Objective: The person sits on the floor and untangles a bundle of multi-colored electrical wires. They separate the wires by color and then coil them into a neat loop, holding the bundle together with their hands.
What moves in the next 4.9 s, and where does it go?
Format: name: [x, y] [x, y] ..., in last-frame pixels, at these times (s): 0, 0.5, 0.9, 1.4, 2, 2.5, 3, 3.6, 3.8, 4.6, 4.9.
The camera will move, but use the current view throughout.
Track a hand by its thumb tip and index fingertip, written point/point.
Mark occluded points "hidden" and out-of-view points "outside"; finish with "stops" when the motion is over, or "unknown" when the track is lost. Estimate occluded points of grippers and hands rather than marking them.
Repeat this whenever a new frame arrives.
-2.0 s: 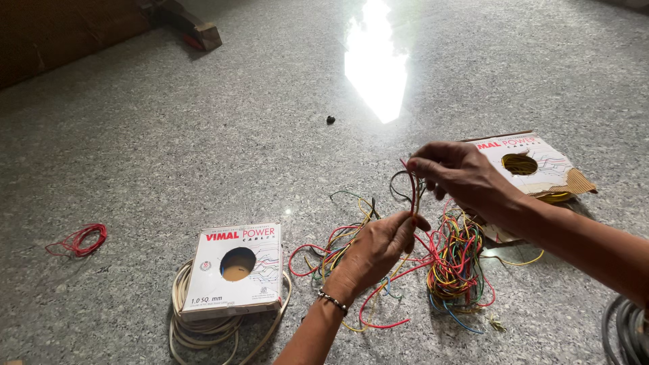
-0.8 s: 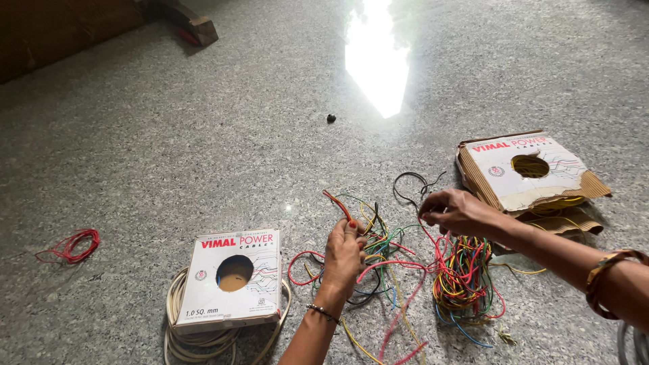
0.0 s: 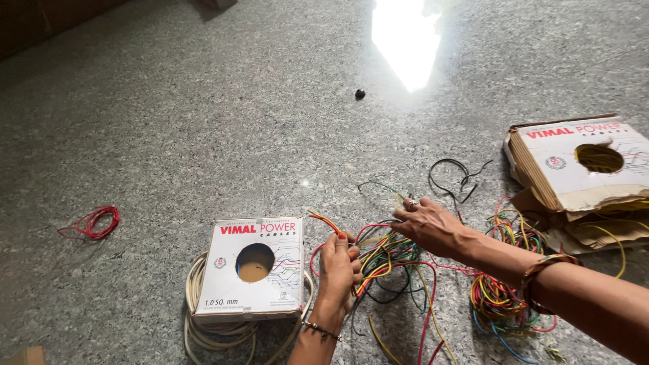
bunch of red, yellow and green wires: [347, 243] [348, 241] [358, 243] [375, 235] [391, 237] [307, 227] [337, 230] [330, 221] [356, 233] [358, 233] [370, 233]
left hand: [341, 233]/[352, 240] [343, 231]/[354, 238] [353, 231]/[365, 242] [371, 227]/[391, 232] [375, 226]/[391, 226] [286, 215]/[305, 220] [328, 215]/[345, 223] [331, 214]/[348, 225] [356, 227]/[370, 242] [359, 226]/[372, 241] [371, 229]/[383, 242]
right hand: [405, 233]/[390, 226] [410, 166]/[402, 164] [484, 59]/[466, 63] [430, 223]/[414, 215] [427, 273]/[430, 273] [501, 203]/[495, 201] [517, 280]/[461, 267] [486, 217]/[463, 213] [475, 213]/[458, 210] [459, 205]/[457, 204] [455, 175]/[442, 176]

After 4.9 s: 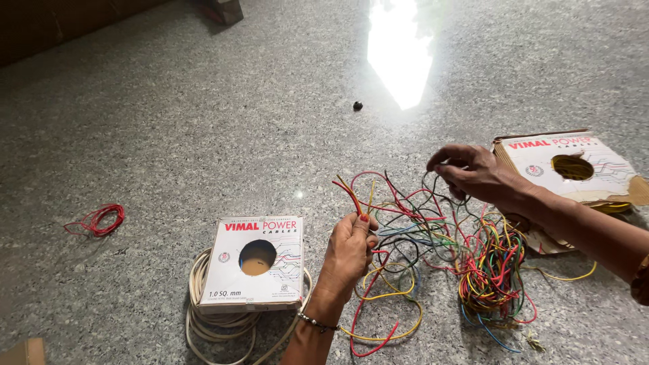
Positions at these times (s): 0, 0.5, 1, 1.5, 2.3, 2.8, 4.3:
bunch of red, yellow and green wires: [364, 220] [394, 211] [382, 212] [409, 222] [398, 214] [355, 195] [309, 192]
left hand: [366, 216]/[376, 228] [392, 207]/[409, 221] [380, 203]/[402, 217] [408, 224]/[429, 236] [396, 212]/[414, 207] [353, 190]/[362, 192] [301, 186]/[317, 190]
right hand: [439, 171]/[428, 172] [422, 196]/[405, 192] [424, 199]/[425, 219] [438, 160]/[422, 168] [410, 222]/[398, 222] [424, 233]/[426, 227] [482, 155]/[472, 152]

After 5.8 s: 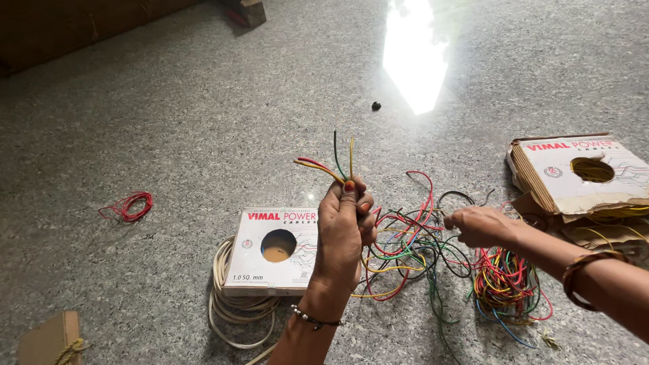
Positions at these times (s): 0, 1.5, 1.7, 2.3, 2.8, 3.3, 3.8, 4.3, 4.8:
bunch of red, yellow and green wires: [350, 189] [423, 200] [417, 201] [365, 206] [351, 209] [348, 207] [354, 206] [367, 205] [382, 208]
left hand: [350, 183]/[364, 189] [423, 196]/[440, 203] [416, 193]/[435, 205] [363, 203]/[376, 216] [351, 207]/[362, 217] [349, 204]/[361, 214] [353, 201]/[365, 212] [356, 192]/[371, 196] [366, 193]/[381, 197]
right hand: [459, 239]/[451, 228] [441, 191]/[432, 189] [438, 189]/[434, 184] [428, 207]/[434, 206] [396, 216]/[399, 218] [384, 211]/[386, 212] [411, 156]/[406, 162] [453, 229]/[454, 229] [470, 275]/[484, 269]

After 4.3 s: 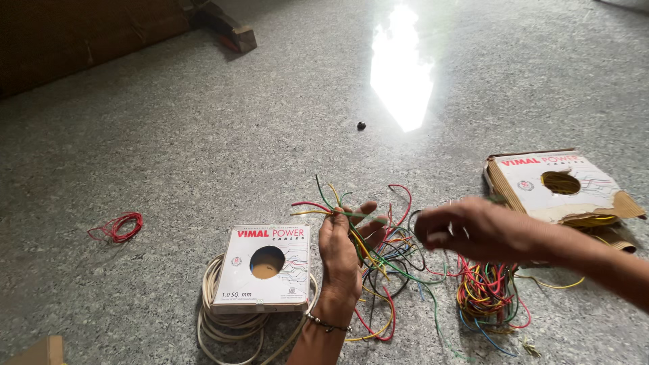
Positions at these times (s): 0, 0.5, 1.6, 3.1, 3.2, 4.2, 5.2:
bunch of red, yellow and green wires: [347, 221] [361, 223] [400, 221] [420, 220] [410, 208] [341, 159] [307, 179]
left hand: [336, 209]/[351, 212] [345, 210]/[360, 212] [399, 220]/[405, 225] [424, 222]/[424, 229] [410, 215]/[422, 226] [335, 156]/[354, 163] [305, 173]/[320, 183]
right hand: [426, 241]/[427, 241] [445, 284]/[458, 278] [421, 214]/[405, 209] [419, 205]/[413, 206] [417, 214]/[402, 192] [385, 262]/[399, 254] [452, 301]/[439, 281]

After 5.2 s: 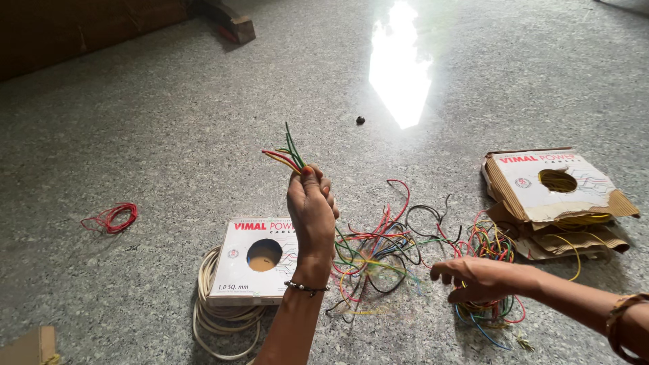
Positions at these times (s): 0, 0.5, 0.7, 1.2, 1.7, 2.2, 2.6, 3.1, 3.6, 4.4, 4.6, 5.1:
bunch of red, yellow and green wires: [308, 173] [318, 187] [321, 187] [344, 193] [379, 208] [382, 207] [398, 213] [394, 210] [397, 211] [384, 201] [403, 206] [387, 203]
left hand: [307, 168]/[322, 178] [318, 180]/[330, 192] [321, 181]/[334, 192] [344, 187]/[356, 200] [380, 203]/[392, 215] [383, 202]/[397, 213] [402, 206]/[408, 224] [394, 204]/[406, 214] [399, 207]/[411, 209] [389, 200]/[396, 208] [410, 207]/[410, 216] [396, 199]/[407, 209]
right hand: [450, 298]/[437, 279] [431, 251]/[414, 233] [427, 242]/[425, 241] [441, 204]/[442, 206] [440, 193]/[430, 197] [434, 224]/[424, 219] [423, 213]/[426, 213] [424, 221]/[413, 210] [413, 223]/[410, 214] [418, 199]/[409, 207] [415, 191]/[408, 198] [404, 255]/[420, 260]

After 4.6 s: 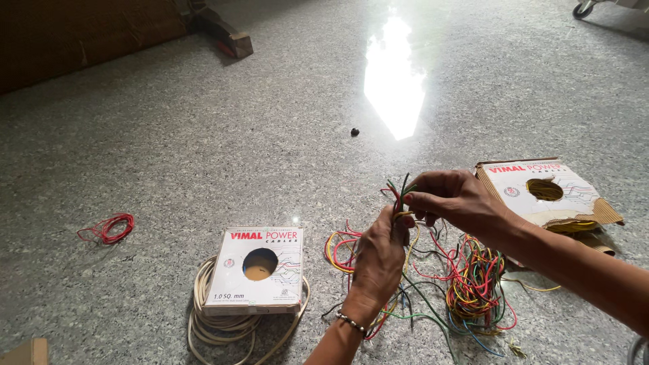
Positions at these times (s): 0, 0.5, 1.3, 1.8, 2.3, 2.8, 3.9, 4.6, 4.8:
bunch of red, yellow and green wires: [399, 211] [382, 209] [378, 204] [365, 202] [336, 201] [306, 187] [385, 211] [366, 209] [372, 208]
left hand: [405, 212]/[405, 220] [391, 204]/[402, 214] [382, 199]/[399, 210] [366, 198]/[381, 218] [337, 199]/[353, 214] [306, 186]/[323, 204] [392, 210]/[400, 218] [369, 205]/[390, 217] [375, 203]/[388, 219]
right hand: [410, 196]/[403, 204] [400, 259]/[416, 264] [402, 246]/[403, 241] [418, 230]/[412, 225] [414, 243]/[410, 239] [396, 247]/[399, 245] [420, 158]/[414, 160] [407, 197]/[404, 195] [389, 207]/[386, 204]

